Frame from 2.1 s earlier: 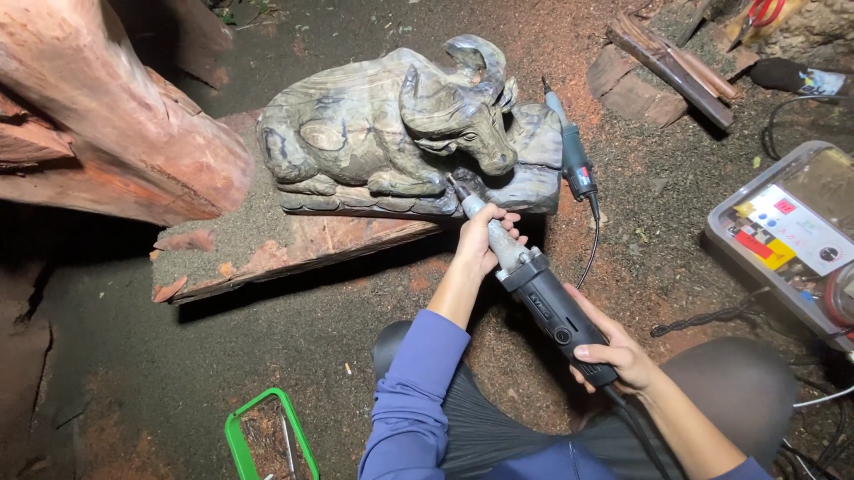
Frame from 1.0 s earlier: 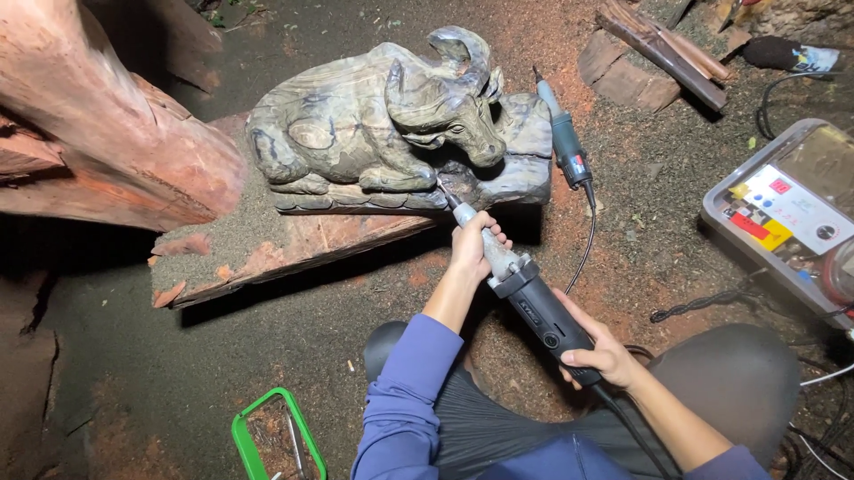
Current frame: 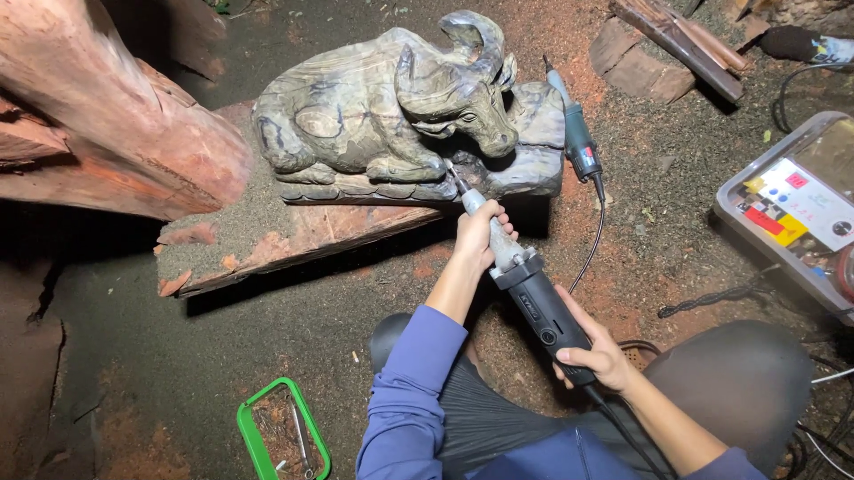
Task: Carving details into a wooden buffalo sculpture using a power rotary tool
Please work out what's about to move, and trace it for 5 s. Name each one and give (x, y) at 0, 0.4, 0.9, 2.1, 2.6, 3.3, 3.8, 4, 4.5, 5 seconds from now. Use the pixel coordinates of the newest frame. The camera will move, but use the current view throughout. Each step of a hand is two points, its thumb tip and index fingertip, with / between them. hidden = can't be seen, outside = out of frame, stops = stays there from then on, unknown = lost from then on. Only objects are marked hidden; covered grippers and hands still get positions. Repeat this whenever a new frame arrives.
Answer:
large black and silver rotary grinder: (523, 279) (514, 289) (501, 293) (539, 247) (556, 244) (556, 255) (542, 277) (533, 270) stops
left hand: (506, 211)/(502, 212) (498, 214)/(492, 217) (489, 223)/(492, 205) (479, 195)/(475, 204) (494, 190)/(500, 184) (501, 189)/(505, 184) (490, 214)/(490, 216) (482, 211)/(479, 214) stops
right hand: (557, 356)/(554, 286) (545, 370)/(552, 297) (517, 383)/(536, 308) (622, 317)/(601, 253) (643, 316)/(621, 251) (634, 338)/(620, 270) (613, 358)/(604, 298) (602, 349)/(592, 289) (602, 346)/(591, 285) (602, 349)/(594, 291)

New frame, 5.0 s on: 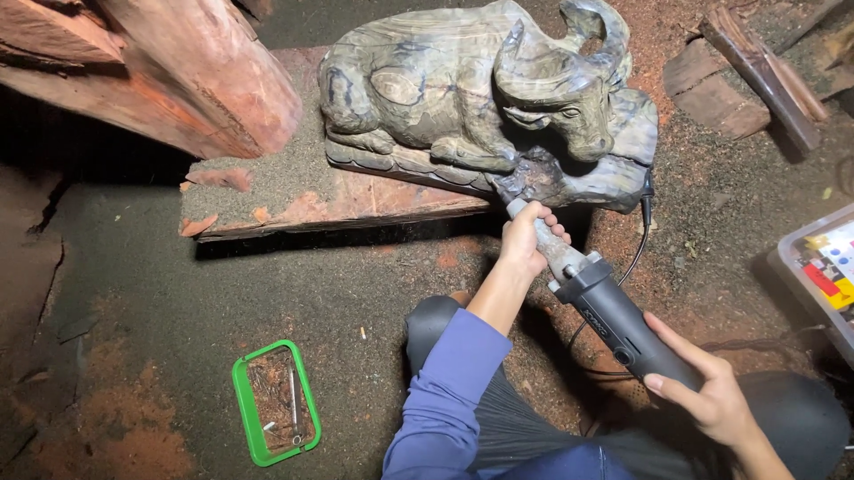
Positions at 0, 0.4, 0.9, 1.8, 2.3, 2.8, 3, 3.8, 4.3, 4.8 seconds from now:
large black and silver rotary grinder: (590, 287) (585, 296) (586, 304) (658, 310) (661, 239) (667, 240) (668, 240) (577, 302) (559, 297) (583, 344)
left hand: (550, 213)/(543, 216) (552, 216)/(545, 219) (561, 222)/(546, 216) (599, 233)/(609, 233) (575, 195)/(581, 199) (578, 197)/(586, 202) (581, 194)/(592, 198) (532, 228)/(528, 217) (522, 221)/(503, 218) (578, 254)/(577, 257)
right hand: (650, 380)/(650, 319) (636, 387)/(639, 326) (634, 392)/(637, 333) (759, 425)/(747, 347) (806, 313)/(758, 246) (804, 313)/(763, 245) (807, 308)/(765, 243) (634, 385)/(638, 337) (607, 375)/(613, 330) (601, 426)/(602, 361)

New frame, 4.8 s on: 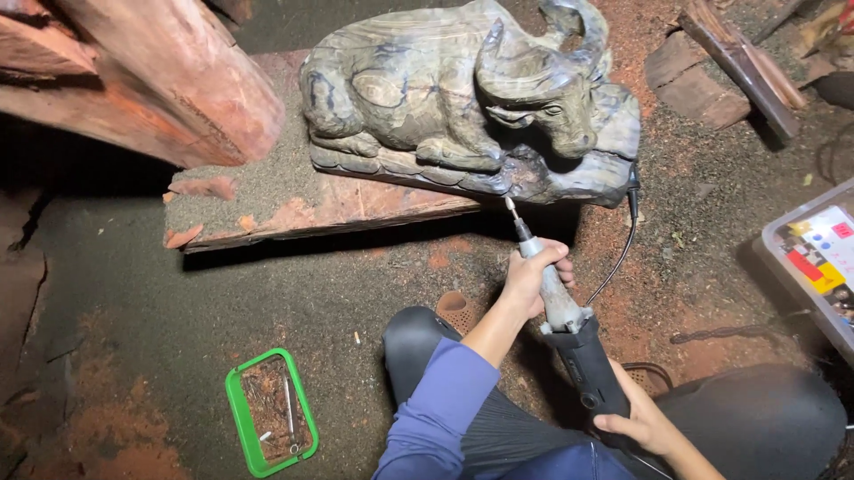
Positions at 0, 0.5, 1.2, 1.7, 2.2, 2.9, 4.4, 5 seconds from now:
large black and silver rotary grinder: (574, 337) (571, 339) (595, 346) (616, 362) (679, 342) (717, 277) (686, 291) (716, 310)
carved wooden buffalo sculpture: (466, 104) (466, 104) (466, 104) (466, 104) (466, 104) (471, 106) (422, 97) (417, 97)
left hand: (566, 249)/(564, 251) (566, 253)/(569, 252) (614, 266)/(616, 267) (660, 284)/(656, 280) (582, 224)/(555, 203) (515, 147)/(417, 154) (510, 211)/(508, 217) (494, 174)/(490, 192)
right hand: (595, 418)/(593, 353) (588, 410)/(578, 359) (571, 389)/(607, 332) (600, 403)/(585, 376) (677, 389)/(636, 336) (723, 304)/(672, 272) (689, 318)/(650, 292) (721, 338)/(672, 307)

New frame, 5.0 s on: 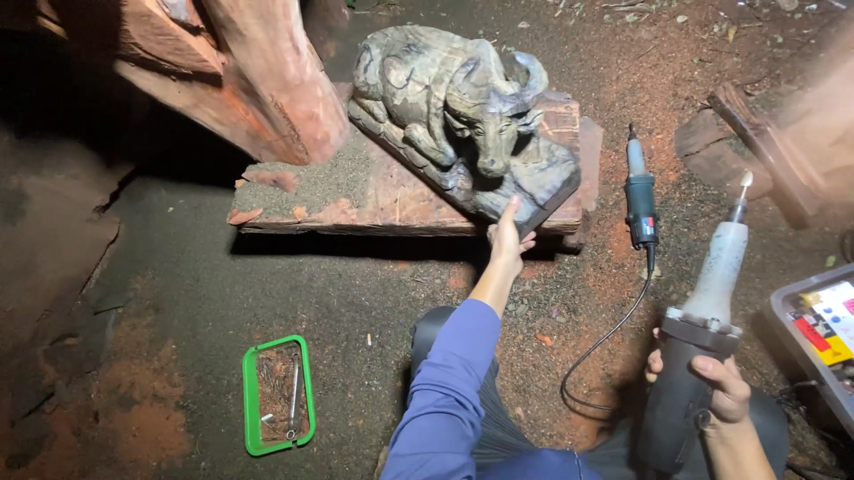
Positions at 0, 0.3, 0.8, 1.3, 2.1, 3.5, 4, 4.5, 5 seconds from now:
large black and silver rotary grinder: (698, 339) (716, 353) (683, 345) (653, 348) (593, 314) (568, 287) (558, 291) (553, 292) (551, 296)
carved wooden buffalo sculpture: (460, 128) (466, 142) (476, 140) stops
left hand: (515, 196)/(511, 216) (512, 218)/(509, 237) (554, 209)/(550, 238) (606, 274)/(614, 289) (593, 223)/(614, 229) (562, 209)/(584, 205) stops
right hand: (699, 362)/(659, 333) (714, 379)/(678, 343) (677, 369)/(652, 340) (642, 371)/(630, 344) (650, 421)/(623, 351) (599, 387)/(610, 316) (574, 392)/(598, 321) (556, 392)/(590, 324) (549, 393)/(587, 327)

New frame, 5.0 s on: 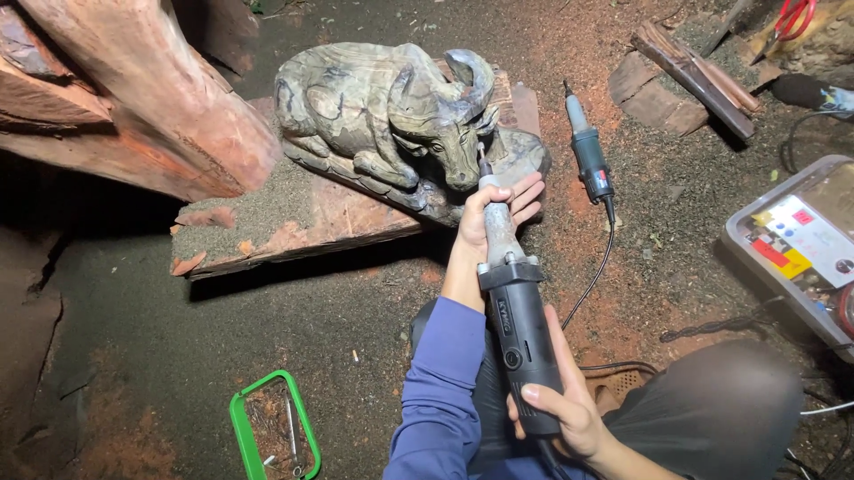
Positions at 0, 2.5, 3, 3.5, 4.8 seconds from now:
large black and silver rotary grinder: (511, 281) (613, 349) (612, 347) (597, 349) (527, 264)
left hand: (507, 195)/(533, 179) (615, 266)/(614, 266) (613, 265)/(614, 264) (604, 261)/(602, 258) (508, 188)/(510, 192)

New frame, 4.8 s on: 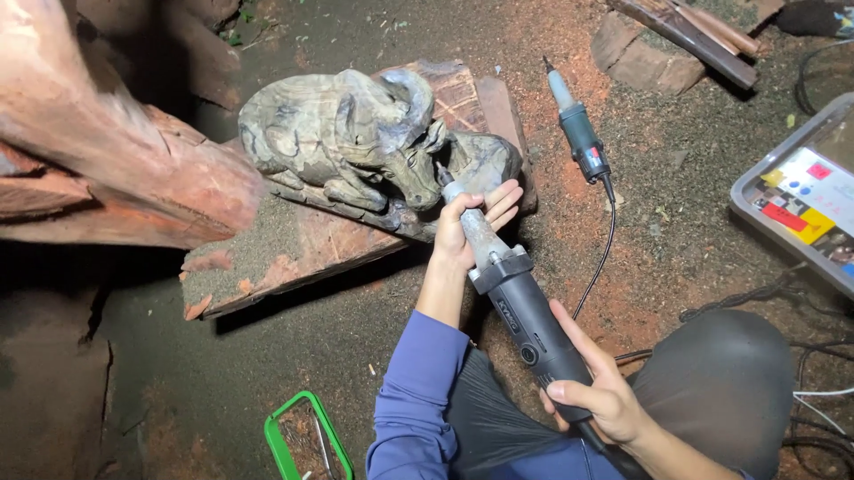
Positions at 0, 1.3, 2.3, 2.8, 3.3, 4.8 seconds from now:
left hand: (480, 200)/(483, 204) (481, 200)/(515, 187) (480, 214)/(478, 218) (481, 217)/(479, 219) (495, 197)/(503, 196) (490, 189)/(509, 183)
right hand: (549, 387)/(553, 301) (526, 393)/(543, 307) (522, 399)/(541, 322) (524, 399)/(542, 323) (585, 394)/(554, 316) (540, 376)/(537, 302)

